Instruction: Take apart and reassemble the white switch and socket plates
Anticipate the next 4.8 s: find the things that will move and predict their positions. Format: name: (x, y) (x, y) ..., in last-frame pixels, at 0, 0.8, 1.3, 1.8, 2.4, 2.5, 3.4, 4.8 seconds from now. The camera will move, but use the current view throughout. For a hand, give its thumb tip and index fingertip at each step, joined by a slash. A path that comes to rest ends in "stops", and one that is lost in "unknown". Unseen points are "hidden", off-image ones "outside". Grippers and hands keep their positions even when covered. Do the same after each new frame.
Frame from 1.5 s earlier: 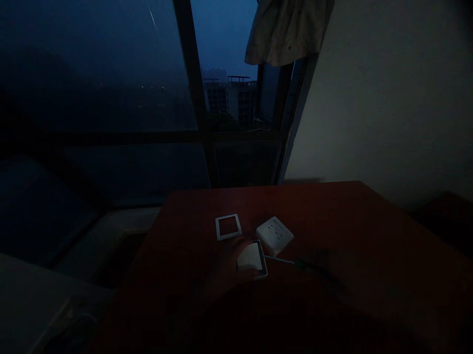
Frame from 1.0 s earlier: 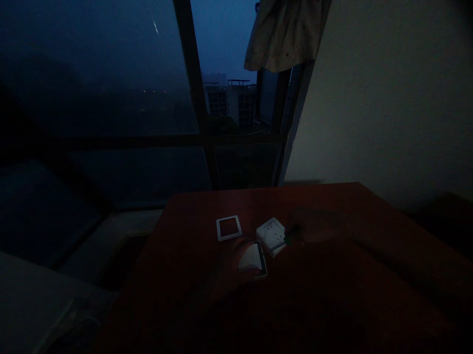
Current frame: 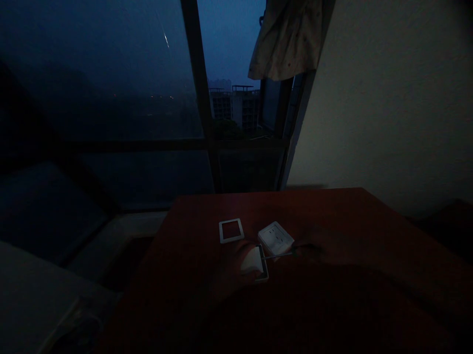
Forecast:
green-handled screwdriver: (297, 251) (300, 273) (295, 271) (291, 267) (286, 263) (287, 264) (295, 282) (300, 257)
white switch rocker: (256, 260) (245, 243) (226, 235) stops
white switch rocker: (246, 263) (246, 263) (246, 263) (246, 263) (244, 262) (244, 262) (237, 225) (235, 226)
left hand: (258, 275)/(259, 246) (246, 253)/(244, 233) (225, 242)/(230, 224) (243, 271)/(245, 242) (246, 280)/(250, 248) (246, 279)/(249, 248) (240, 231)/(234, 223) (255, 284)/(249, 246)
right hand: (299, 254)/(301, 263) (306, 281)/(297, 276) (303, 277)/(292, 272) unknown

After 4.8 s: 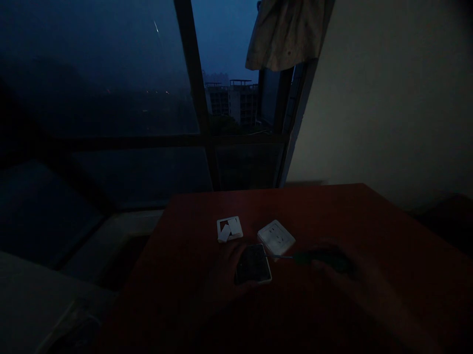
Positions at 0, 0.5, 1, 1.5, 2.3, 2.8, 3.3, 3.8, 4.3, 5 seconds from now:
green-handled screwdriver: (302, 258) (292, 247) (282, 246) (281, 240) (281, 244) (281, 243) (275, 246) (280, 245) (301, 243) (299, 244)
right hand: (318, 261)/(313, 247) (300, 237)/(300, 234) (283, 233)/(289, 233) (282, 222)/(289, 224) (281, 227)/(288, 227) (280, 227)/(288, 227) (269, 248)/(272, 241) (283, 234)/(285, 231) (312, 225)/(313, 230) (310, 226)/(311, 228)

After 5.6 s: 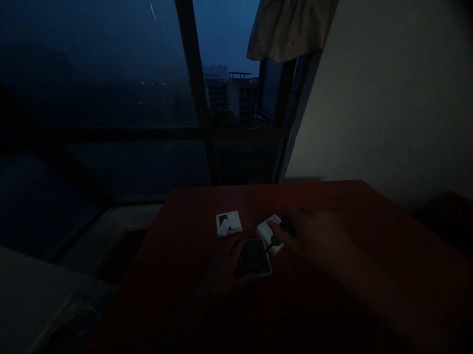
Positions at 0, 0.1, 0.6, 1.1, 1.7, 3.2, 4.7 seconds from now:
green-handled screwdriver: (276, 239) (271, 238) (291, 235) (279, 240) (272, 238) (271, 232) (272, 232)
right hand: (274, 224)/(284, 223) (266, 224)/(273, 221) (296, 217)/(299, 219) (284, 236)/(283, 227) (272, 228)/(266, 220) (271, 221)/(274, 213) (271, 220)/(274, 213)

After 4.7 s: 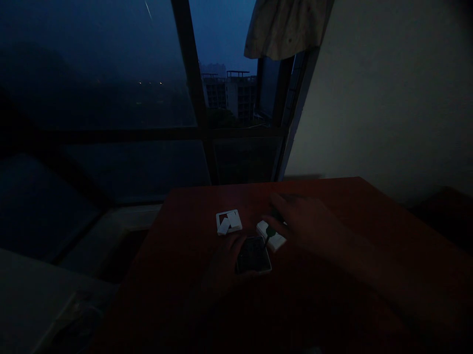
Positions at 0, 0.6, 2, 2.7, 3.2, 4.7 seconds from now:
right hand: (270, 218)/(273, 211) (276, 230)/(267, 215) (278, 223)/(274, 210) (279, 224)/(273, 212) (277, 230)/(268, 217) (279, 230)/(268, 213)

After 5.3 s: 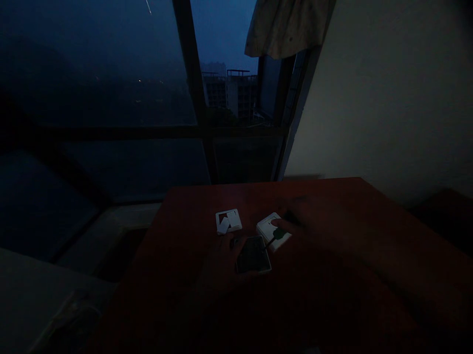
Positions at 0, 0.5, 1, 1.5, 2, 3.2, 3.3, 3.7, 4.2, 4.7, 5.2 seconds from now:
green-handled screwdriver: (279, 233) (303, 228) (309, 251) (308, 257) (306, 261) (308, 262) (306, 262) (294, 254) (275, 241) (266, 241) (265, 244)
left hand: (256, 274)/(249, 237) (255, 259)/(255, 240) (261, 248)/(264, 248) (262, 246)/(262, 245) (265, 250)/(263, 247) (186, 245)/(190, 241) (190, 244)/(193, 239) (243, 279)/(237, 235) (249, 277)/(242, 238) stops
right hand: (280, 223)/(278, 215) (317, 223)/(317, 222) (326, 248)/(321, 251) (326, 254)/(321, 257) (323, 259)/(318, 258) (326, 257)/(319, 261) (323, 259)/(317, 260) (305, 248)/(301, 255) (286, 241)/(286, 232) (276, 243)/(276, 233) (275, 242)/(276, 236)

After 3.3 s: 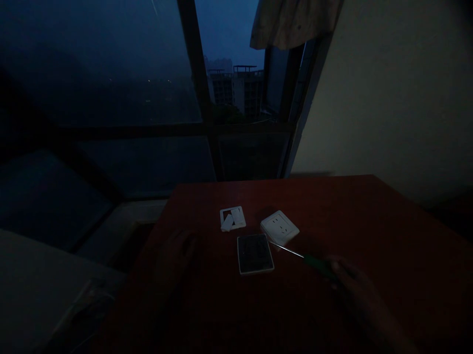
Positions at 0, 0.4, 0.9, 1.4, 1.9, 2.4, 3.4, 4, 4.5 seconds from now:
green-handled screwdriver: (313, 262) (299, 254) (279, 240) (269, 240) (268, 242) (263, 242) (246, 229) (243, 227) (241, 228)
left hand: (196, 239)/(198, 235) (247, 276)/(241, 233) (253, 274)/(246, 235) stops
right hand: (330, 260)/(324, 260) (311, 248)/(307, 255) (290, 240)/(291, 231) (281, 242)/(280, 232) (279, 241)/(280, 235) (266, 242)/(271, 232) (232, 213)/(236, 209) (230, 220)/(228, 210) (233, 221)/(225, 209)

